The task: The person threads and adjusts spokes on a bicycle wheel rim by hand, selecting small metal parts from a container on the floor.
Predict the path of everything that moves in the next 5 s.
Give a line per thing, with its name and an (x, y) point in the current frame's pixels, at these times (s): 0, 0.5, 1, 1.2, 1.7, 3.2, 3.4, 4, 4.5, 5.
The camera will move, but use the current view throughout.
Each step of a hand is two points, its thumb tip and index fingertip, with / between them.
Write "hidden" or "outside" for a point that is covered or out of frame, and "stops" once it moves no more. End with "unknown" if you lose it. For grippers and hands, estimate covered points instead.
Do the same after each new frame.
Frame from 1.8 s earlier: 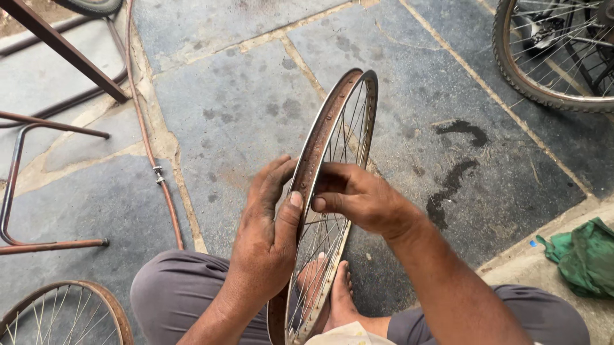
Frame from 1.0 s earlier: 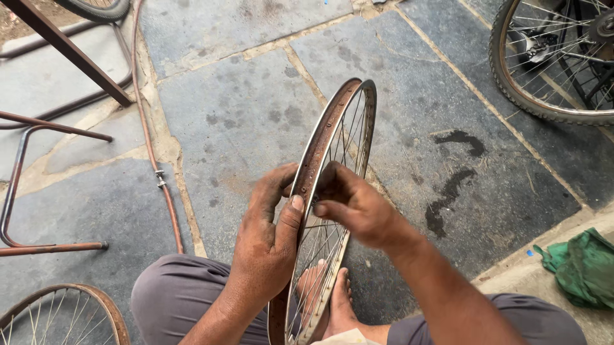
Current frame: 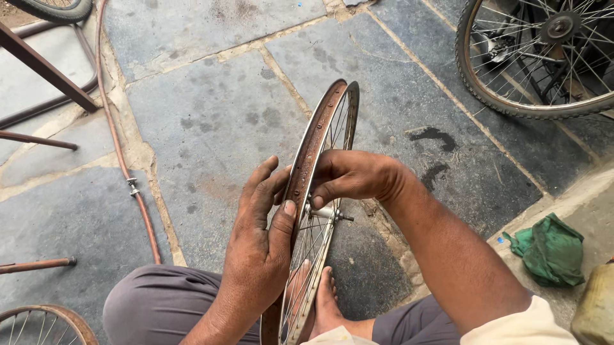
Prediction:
rusty spoked bicycle wheel without tire: (312, 216) (308, 213) (306, 215) (314, 218) (308, 213) (306, 212) (304, 213) (301, 210) (304, 206) (293, 202)
round metal spoke wrench: (309, 204) (305, 200) (287, 192) (280, 190) (298, 223) (293, 217) (290, 228) (284, 217) hidden hidden
thin metal spoke: hidden hidden hidden hidden hidden hidden hidden (281, 240) (307, 226) (278, 232)
left hand: (284, 204)/(283, 174) (282, 201)/(279, 170) (276, 216)/(277, 217) (287, 230)/(291, 238) (272, 222)/(269, 195) (271, 232)/(271, 206) (272, 233)/(273, 215) (260, 224)/(257, 215) (289, 240)/(284, 236) (264, 230)/(259, 225)
right hand: (310, 205)/(290, 194) (278, 192)/(298, 179) (292, 190)/(291, 183) (288, 184)/(291, 179) (303, 225)/(299, 215) (287, 236)/(291, 219) (287, 241)/(288, 224) (291, 230)/(290, 216) (341, 211)/(343, 214) (294, 233)/(304, 225)

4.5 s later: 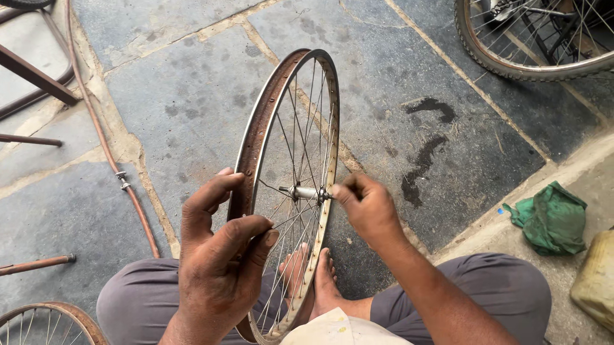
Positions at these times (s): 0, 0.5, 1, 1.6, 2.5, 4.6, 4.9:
rusty spoked bicycle wheel without tire: (288, 196) (278, 191) (260, 190) (230, 184) (268, 191) (318, 194) (309, 194)
thin metal spoke: (293, 217) (269, 221) (239, 212) (310, 204) (375, 195) (216, 198) (211, 105)
left hand: (274, 232)/(268, 228) (249, 222)/(243, 218) (212, 208)/(209, 204) (337, 239)/(345, 220) (227, 215)/(207, 161) (220, 185)/(228, 187) (199, 128)/(189, 118)
right hand: (334, 194)/(337, 196) (287, 219)/(296, 211) (251, 245)/(256, 243) (271, 284)/(270, 277) (395, 191)/(379, 197) (269, 132)/(299, 122) (271, 113)/(276, 61)

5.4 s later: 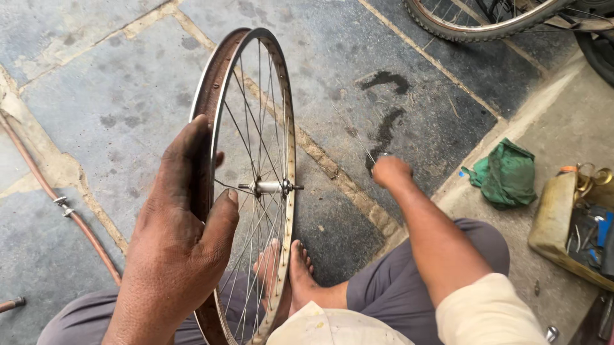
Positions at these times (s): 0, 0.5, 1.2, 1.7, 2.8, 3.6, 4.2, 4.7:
rusty spoked bicycle wheel without tire: (246, 187) (238, 160) (246, 157) (235, 191) (220, 204) (231, 204) stops
round metal spoke wrench: hidden hidden hidden hidden hidden (308, 219) (259, 202) (235, 207)
thin metal spoke: (367, 153) (357, 171) hidden hidden hidden hidden hidden hidden
left hand: (225, 197)/(197, 126) (195, 184)/(185, 109) (242, 162)/(205, 106) (217, 177)/(184, 169) (193, 271)/(183, 240) (209, 265)/(212, 209) (211, 265)/(193, 189) (172, 227)/(168, 188)
right hand: (378, 168)/(382, 166) (317, 205)/(318, 201) (279, 206)/(286, 209) (260, 249)/(269, 251) (228, 253)/(229, 243) (308, 213)/(305, 210) (258, 224)/(264, 207) (236, 230)/(239, 211)

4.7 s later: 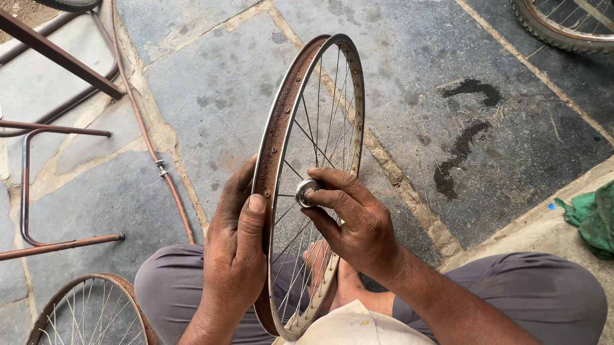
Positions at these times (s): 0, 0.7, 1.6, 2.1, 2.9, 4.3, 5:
round metal spoke wrench: (307, 193) (308, 190) (282, 197) (292, 187) (289, 197) (299, 200) (327, 162)
left hand: (257, 199)/(255, 165) (252, 195)/(259, 170) (253, 192)/(261, 167) (252, 191)/(268, 168) (260, 193)/(268, 178) (272, 196)/(265, 161) (254, 194)/(246, 191)
right hand: (304, 214)/(310, 197) (303, 211)/(307, 193) (278, 180)/(266, 175) (278, 198)/(288, 183) (290, 187)/(280, 181) (296, 186)/(285, 183) (322, 161)/(321, 154)

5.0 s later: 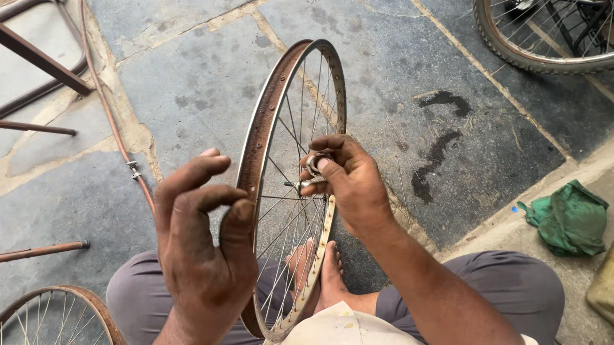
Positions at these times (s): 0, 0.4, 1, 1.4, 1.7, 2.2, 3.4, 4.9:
rusty spoked bicycle wheel without tire: (292, 190) (293, 182) (281, 183) (278, 183) (280, 186) (274, 185) (283, 187) (298, 180)
round metal spoke wrench: (317, 164) (337, 224) (340, 210) (341, 206) hidden hidden hidden hidden
thin metal spoke: (278, 197) (277, 195) (267, 194) (268, 221) (321, 215) (385, 206) (352, 254) (165, 233)
left hand: (247, 194)/(238, 191) (294, 211)/(278, 217) (247, 200)/(222, 173) (239, 203)/(251, 216) (242, 203)/(254, 206) (207, 189)/(238, 211) (282, 213)/(282, 200) (196, 208)/(230, 199)
right hand: (312, 163)/(309, 156) (301, 227)/(299, 214) (366, 186)/(373, 186) (331, 203)/(334, 197) (270, 243)/(273, 237) (402, 199)/(392, 203) (365, 266)/(365, 259) (335, 182)/(358, 141)

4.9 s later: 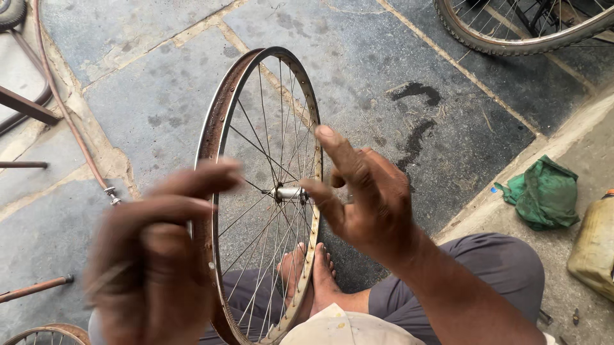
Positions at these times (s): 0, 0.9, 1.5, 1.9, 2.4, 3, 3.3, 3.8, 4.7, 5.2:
rusty spoked bicycle wheel without tire: (259, 196) (265, 197) (275, 202) (266, 204) (260, 199) (257, 199) (257, 199) (259, 201) (262, 203) (259, 206)
round metal spoke wrench: hidden (361, 188) (292, 206) (262, 191) (233, 189) (217, 194) (217, 203) (226, 197) (240, 192) (237, 196)
left hand: (150, 239)/(191, 223) (245, 270)/(244, 222) (259, 269)/(220, 222) (227, 214)/(205, 175) (192, 196)/(193, 176) (191, 195)/(191, 171) (190, 191)/(197, 181) (193, 191)/(194, 175) (203, 190)/(206, 168) (203, 197)/(195, 168)
right hand: (306, 189)/(322, 146) (359, 185)/(355, 180) (291, 226)/(294, 210) (259, 211)/(262, 193) (237, 205)/(234, 187) (209, 206)/(209, 186) (201, 197)/(217, 190) (216, 207)/(215, 184) (220, 200)/(226, 177) (231, 215)/(238, 196)

